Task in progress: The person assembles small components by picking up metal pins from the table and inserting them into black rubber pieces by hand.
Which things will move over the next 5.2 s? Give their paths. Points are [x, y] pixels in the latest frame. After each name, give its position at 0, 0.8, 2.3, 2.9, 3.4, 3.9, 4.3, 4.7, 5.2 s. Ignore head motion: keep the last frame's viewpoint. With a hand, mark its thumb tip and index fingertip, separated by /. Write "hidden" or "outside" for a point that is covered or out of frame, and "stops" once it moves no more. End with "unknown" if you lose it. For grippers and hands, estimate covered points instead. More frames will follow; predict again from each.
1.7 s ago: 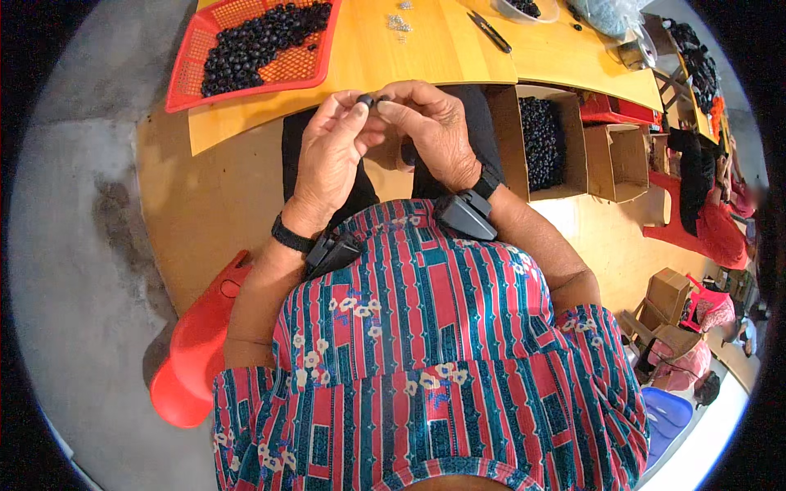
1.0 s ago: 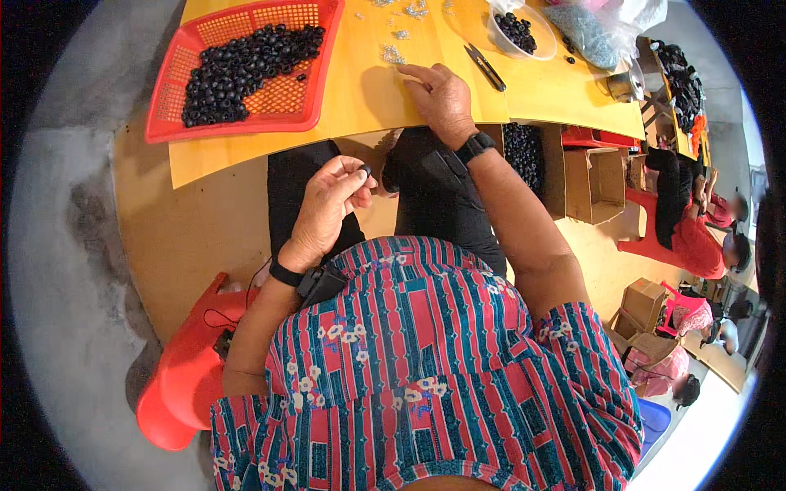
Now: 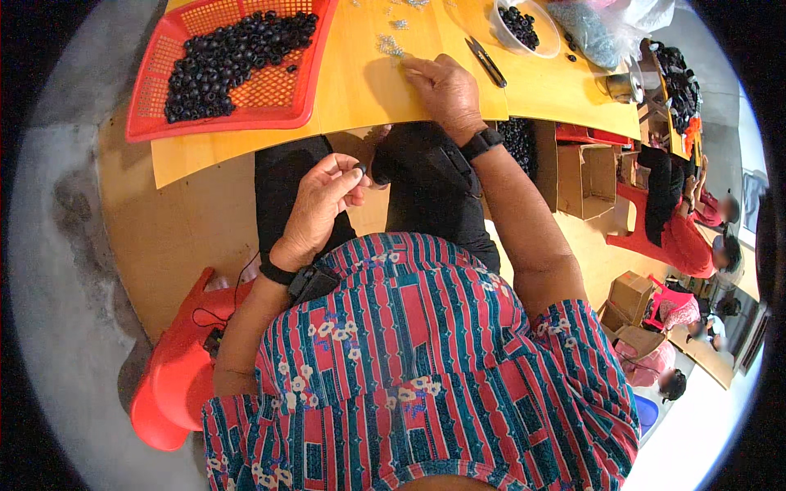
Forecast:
round black rubber piece: [351, 176] [345, 184] [316, 153] [349, 116] [349, 112] [320, 123] [333, 99] [369, 71] [383, 70]
right hand: [411, 77]/[409, 66] [405, 99]/[413, 95] [394, 92]/[397, 89] [401, 91]/[403, 81] [373, 87]/[388, 78] [374, 95]/[375, 93] [382, 81]/[382, 76] [383, 79]/[386, 74] [415, 88]/[406, 74]

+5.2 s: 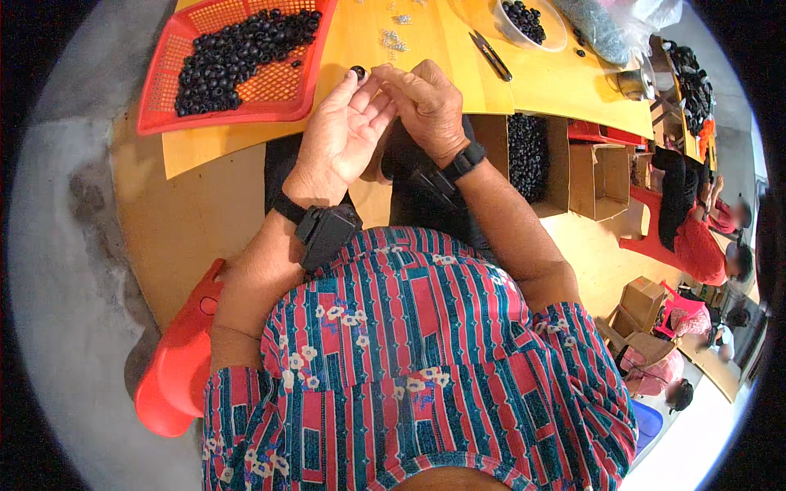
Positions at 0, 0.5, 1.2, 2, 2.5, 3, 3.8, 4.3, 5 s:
round black rubber piece: [357, 72] [366, 202] [387, 267] [392, 323] [385, 315] [391, 318] [375, 309] stops
small silver metal pin: hidden hidden hidden [398, 325] [386, 315] [392, 321] [378, 309] stops
left hand: [349, 71]/[369, 74] [356, 203]/[373, 201] [377, 268]/[401, 263] [386, 328]/[391, 321] [374, 320]/[384, 314] [378, 322]/[390, 319] [364, 311]/[374, 310] stops
right hand: [394, 89]/[383, 74] [400, 204]/[393, 197] [410, 282]/[409, 275] [404, 327]/[410, 326] [394, 324]/[395, 313] [390, 332]/[394, 321] [407, 301]/[398, 290] [409, 306]/[395, 295] [402, 310]/[391, 305]

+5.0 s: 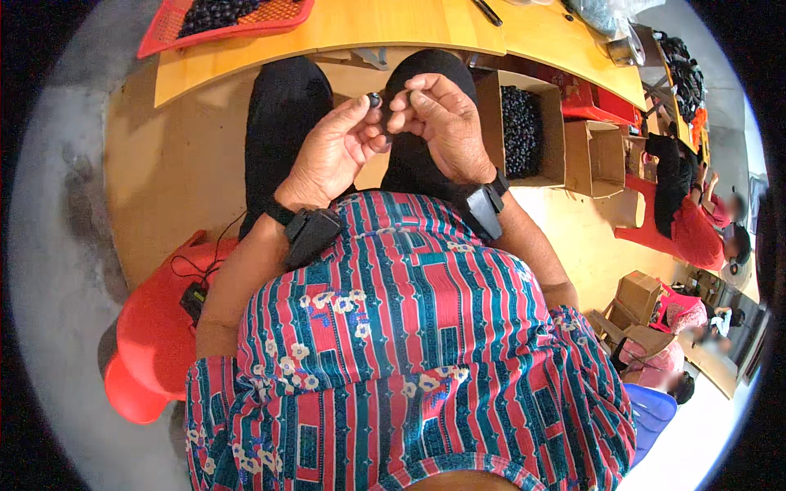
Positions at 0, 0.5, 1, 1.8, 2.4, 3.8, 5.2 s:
round black rubber piece: [373, 99] [385, 105] [386, 116] [382, 120] [377, 118] [376, 123] [354, 130]
small black plug insert: [409, 95] [418, 105] [417, 114] [401, 112] [389, 115] [386, 120] [358, 130]
small silver metal pin: [377, 99] [389, 104] [389, 115] [385, 121] hidden hidden hidden
left hand: [357, 98]/[371, 105] [370, 105]/[387, 112] [368, 115]/[381, 122] [362, 120]/[383, 124] [362, 119]/[382, 117] [367, 125]/[377, 124] [345, 131]/[358, 132]
right hand: [420, 92]/[403, 86] [424, 107]/[417, 87] [423, 119]/[414, 106] [406, 116]/[398, 108] [394, 118]/[388, 114] [393, 122]/[387, 119] [366, 130]/[360, 131]

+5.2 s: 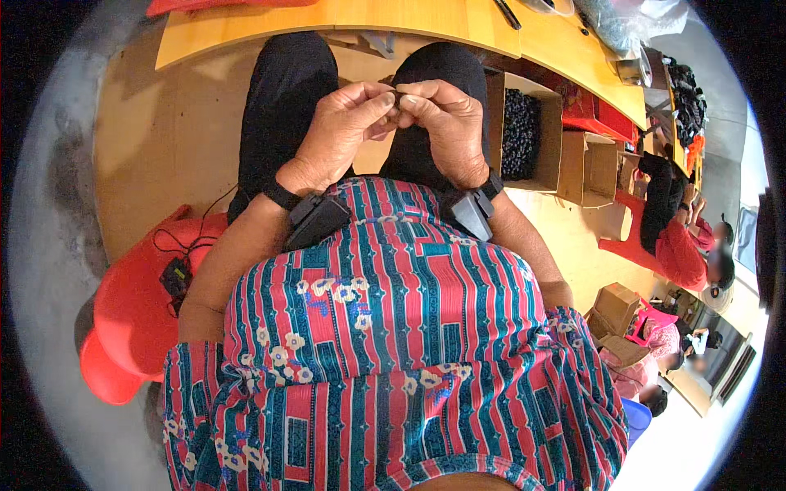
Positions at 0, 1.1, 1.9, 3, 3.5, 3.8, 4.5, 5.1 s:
round black rubber piece: [393, 97] [408, 90] [406, 94] [410, 89] [416, 84] [423, 79] [426, 95] [415, 102]
small black plug insert: [399, 97] [417, 91] [413, 93] [419, 91] [425, 86] [433, 81] [434, 95] hidden
left hand: [382, 97]/[395, 101] [402, 94]/[407, 88] [401, 99]/[407, 94] [404, 96]/[409, 86] [412, 92]/[416, 78] [420, 88]/[423, 74] [421, 101]/[418, 90] [411, 110]/[410, 99]
right hand: [408, 99]/[401, 98] [425, 93]/[419, 89] [422, 97]/[417, 95] [431, 94]/[414, 80] [442, 89]/[422, 73] [448, 82]/[428, 64] [448, 91]/[437, 90] [436, 98]/[422, 112]

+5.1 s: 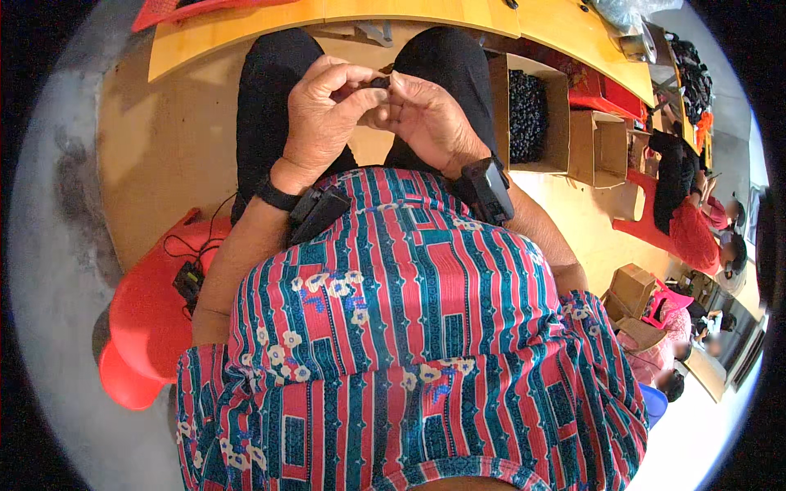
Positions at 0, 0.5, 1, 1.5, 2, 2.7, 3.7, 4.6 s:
round black rubber piece: [378, 83] [370, 84] [364, 90] [362, 90] [358, 96] hidden [361, 95] [361, 93]
left hand: [376, 92]/[373, 81] [368, 93]/[365, 80] [358, 98]/[361, 85] [360, 97]/[356, 87] [357, 103]/[354, 94] [374, 122]/[370, 117] [358, 101]/[355, 90] [364, 101]/[364, 93]
right hand: [399, 76]/[386, 93] [384, 75]/[374, 99] [377, 85]/[374, 105] [375, 80]/[372, 99] [370, 88]/[363, 102] [374, 105]/[373, 110] [373, 95]/[371, 94] [373, 92]/[373, 96]

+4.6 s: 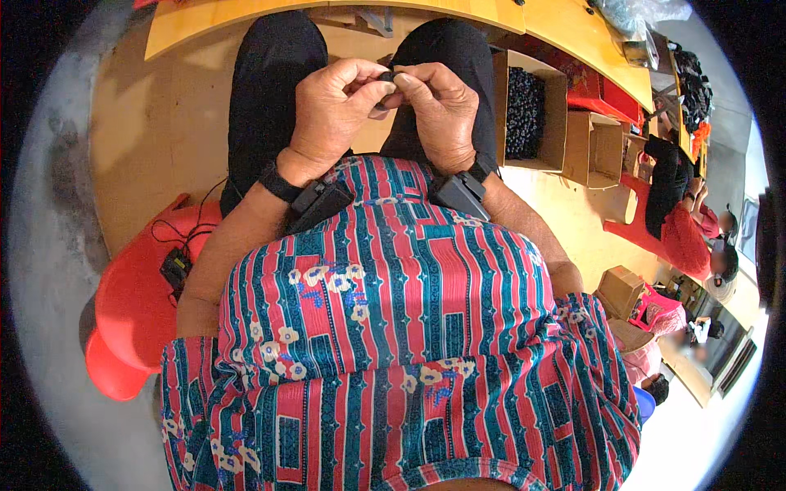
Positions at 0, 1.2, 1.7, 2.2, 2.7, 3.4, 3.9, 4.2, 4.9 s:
round black rubber piece: [387, 77] [379, 90] [373, 87] [371, 89] [379, 95] [384, 94] [398, 84] [400, 83] [423, 81]
left hand: [389, 86]/[389, 78] [376, 97]/[378, 85] [371, 97]/[371, 82] [367, 98]/[369, 83] [380, 104]/[380, 88] [380, 104]/[383, 88] [415, 94]/[417, 64] [418, 95]/[420, 69] [413, 88]/[418, 69]
right hand: [400, 77]/[399, 81] [397, 93]/[396, 92] [391, 91]/[389, 89] [385, 88]/[384, 91] [397, 91]/[389, 94] [404, 88]/[385, 107] [401, 93]/[393, 86] [403, 93]/[392, 83] [452, 76]/[421, 91]

